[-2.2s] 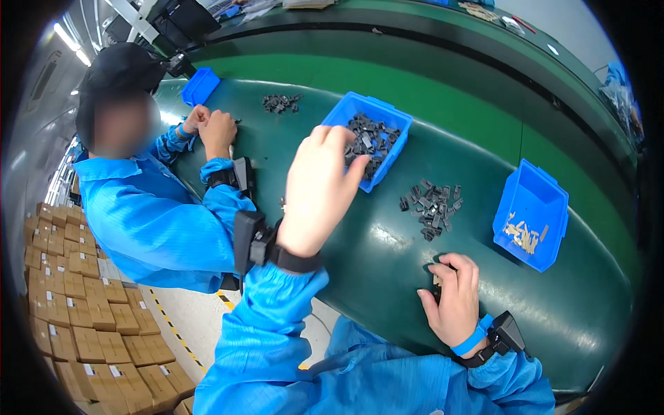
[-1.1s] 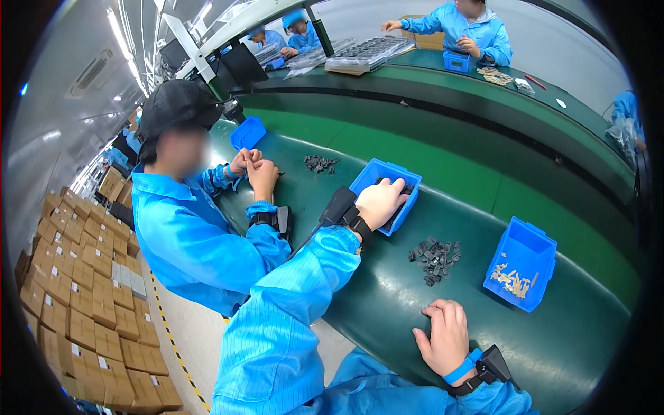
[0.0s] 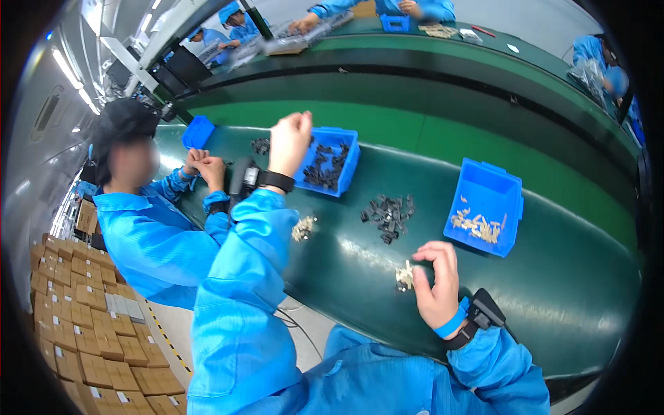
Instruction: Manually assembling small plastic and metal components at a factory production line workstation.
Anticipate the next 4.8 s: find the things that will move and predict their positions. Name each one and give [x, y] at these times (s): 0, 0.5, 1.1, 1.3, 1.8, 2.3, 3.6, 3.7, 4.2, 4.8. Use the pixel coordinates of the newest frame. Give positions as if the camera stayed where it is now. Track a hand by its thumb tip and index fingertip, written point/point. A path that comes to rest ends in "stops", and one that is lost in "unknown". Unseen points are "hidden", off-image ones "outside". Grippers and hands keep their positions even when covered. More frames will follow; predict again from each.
left hand: [309, 113]/[303, 128] [449, 223]/[446, 255] [487, 267]/[483, 272] [461, 234]/[481, 251] [345, 205]/[370, 218] [401, 271]/[402, 268] [402, 283]/[403, 275] [405, 284]/[407, 275] [401, 280]/[410, 263] [397, 280]/[405, 264]
right hand: [418, 270]/[421, 259] [484, 283]/[483, 274] [486, 294]/[495, 271] [479, 300]/[494, 273] [423, 305]/[440, 272] [464, 286]/[466, 271] [440, 288]/[448, 279] [429, 290]/[436, 280] [428, 289]/[431, 285] [425, 286]/[430, 283]

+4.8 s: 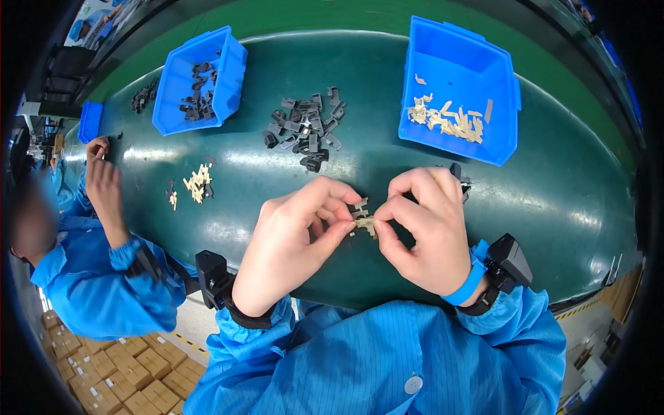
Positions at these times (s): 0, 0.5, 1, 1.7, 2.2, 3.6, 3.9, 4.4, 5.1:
small flex strip with beige backing: [364, 221] [383, 221] [403, 224] [426, 217] [431, 222] [459, 198] [460, 199] [457, 202] [504, 173]
left hand: [344, 225]/[350, 199] [370, 230]/[368, 219] [388, 229]/[386, 222] [413, 229]/[414, 220] [417, 219]/[409, 215] [444, 204]/[449, 194] [446, 208]/[449, 196] [442, 209]/[450, 198] [401, 86]/[413, 78]
right hand: [389, 225]/[395, 223] [399, 224]/[406, 221] [420, 228]/[424, 222] [434, 227]/[441, 221] [441, 227]/[450, 220] [463, 210]/[474, 205] [464, 208]/[476, 204] [463, 211]/[474, 206] [512, 173]/[510, 173]

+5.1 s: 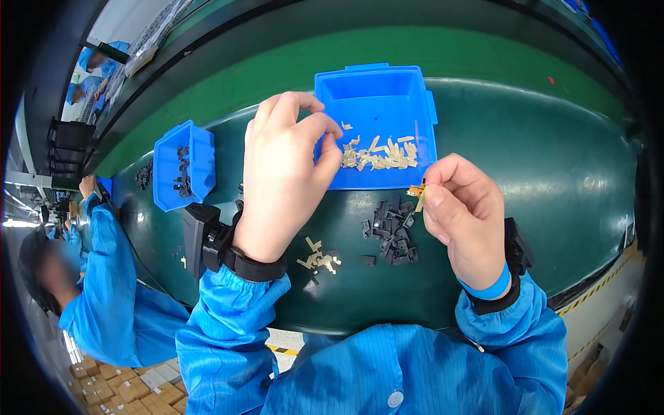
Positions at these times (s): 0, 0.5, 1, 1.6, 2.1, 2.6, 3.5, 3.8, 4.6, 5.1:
small flex strip with beige backing: [418, 194] [407, 227] [409, 219] [411, 209] [411, 212] [378, 265] [374, 272] [373, 272] [365, 274] [362, 279]
black plastic housing: [367, 259] [367, 259] [367, 259] [367, 259] [361, 266] [354, 273] [358, 281] [358, 281] [349, 280] [350, 279]
left hand: [321, 140]/[327, 131] [365, 240]/[383, 229] [354, 237]/[356, 226] [355, 267]/[355, 240] [367, 268]/[366, 256] [356, 287]/[343, 267] [369, 300]/[348, 277] [367, 299]/[349, 278] [358, 297]/[344, 274] [348, 283]/[338, 275]
right hand: [427, 191]/[427, 191] [413, 214]/[410, 224] [406, 229]/[413, 211] [404, 218]/[417, 214] [409, 217]/[420, 212] [375, 268]/[390, 263] [368, 282]/[385, 274] [368, 282]/[384, 274] [364, 281]/[371, 277] [370, 265]/[369, 263]

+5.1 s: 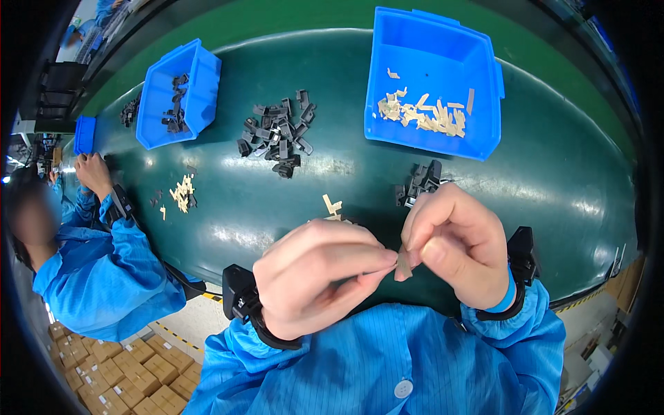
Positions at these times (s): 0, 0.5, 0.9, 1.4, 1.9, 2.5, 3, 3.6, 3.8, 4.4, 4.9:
small flex strip with beige backing: [404, 261] [397, 270] [397, 262] [387, 241] hidden hidden hidden hidden hidden hidden hidden
black plastic housing: [388, 260] [390, 259] [391, 258] [380, 239] [392, 240] [392, 249] [398, 248] [425, 251] [396, 233] [317, 180] hidden
left hand: [378, 263]/[376, 254] [389, 277]/[376, 277] [380, 266]/[384, 257] [387, 252]/[365, 233] [386, 256]/[376, 229] [392, 266]/[371, 231] [398, 262]/[383, 237] [410, 271]/[402, 255] [382, 245]/[376, 233] [310, 191]/[308, 174] [323, 216]/[328, 199]
right hand: [422, 246]/[415, 243] [397, 277]/[404, 264] [402, 268]/[410, 260] [493, 123]/[479, 108] [392, 262]/[410, 229] [401, 258]/[414, 246] [412, 228]/[416, 236] [415, 279]/[422, 244] [406, 260]/[413, 238] [433, 187]/[435, 184] [412, 212]/[414, 194]

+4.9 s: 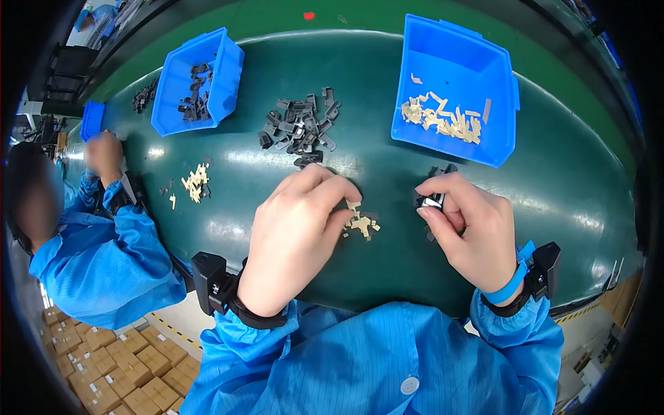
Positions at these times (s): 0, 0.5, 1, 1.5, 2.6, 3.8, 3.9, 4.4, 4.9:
small flex strip with beige backing: [354, 206] [353, 203] [351, 206] [358, 209] [413, 225] [408, 215] [405, 212] [402, 201] [437, 191]
left hand: [340, 212]/[347, 196] [342, 212]/[340, 195] [341, 214]/[332, 194] [339, 209]/[339, 204] [409, 233]/[408, 225] [397, 224]/[398, 220] [396, 219]/[392, 219] [391, 205]/[392, 212] [396, 194]/[407, 189]
right hand: [427, 212]/[430, 195] [426, 210]/[430, 202] [424, 213]/[428, 206] [421, 214]/[426, 207] [427, 225]/[430, 217] [484, 135]/[490, 130] [485, 126]/[489, 124] [450, 206]/[450, 196] [447, 191]/[451, 185]

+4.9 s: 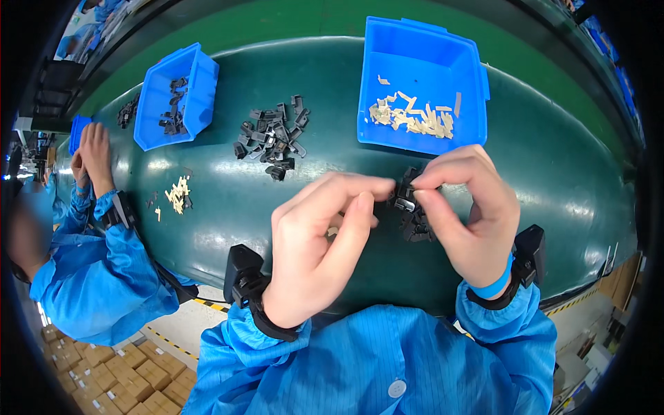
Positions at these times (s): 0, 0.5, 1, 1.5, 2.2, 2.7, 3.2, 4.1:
small flex strip with beige backing: [406, 192] [441, 179] [452, 174] [421, 222] [416, 236] [413, 237] [411, 238] [409, 242]
black plastic housing: hidden [398, 191] [395, 182] [397, 236] [400, 244] [400, 243] [400, 245] [387, 250]
left hand: [368, 197]/[379, 191] [382, 203]/[380, 192] [391, 191]/[388, 179] [371, 235]/[383, 222] [361, 242]/[384, 234] [363, 245]/[380, 239] [368, 246]/[380, 241] [374, 263]/[387, 240]
right hand: [421, 191]/[423, 185] [438, 183]/[445, 174] [448, 178]/[456, 175] [417, 230]/[434, 224] [408, 248]/[426, 240] [407, 247]/[421, 238] [403, 249]/[419, 239] [398, 255]/[410, 244]

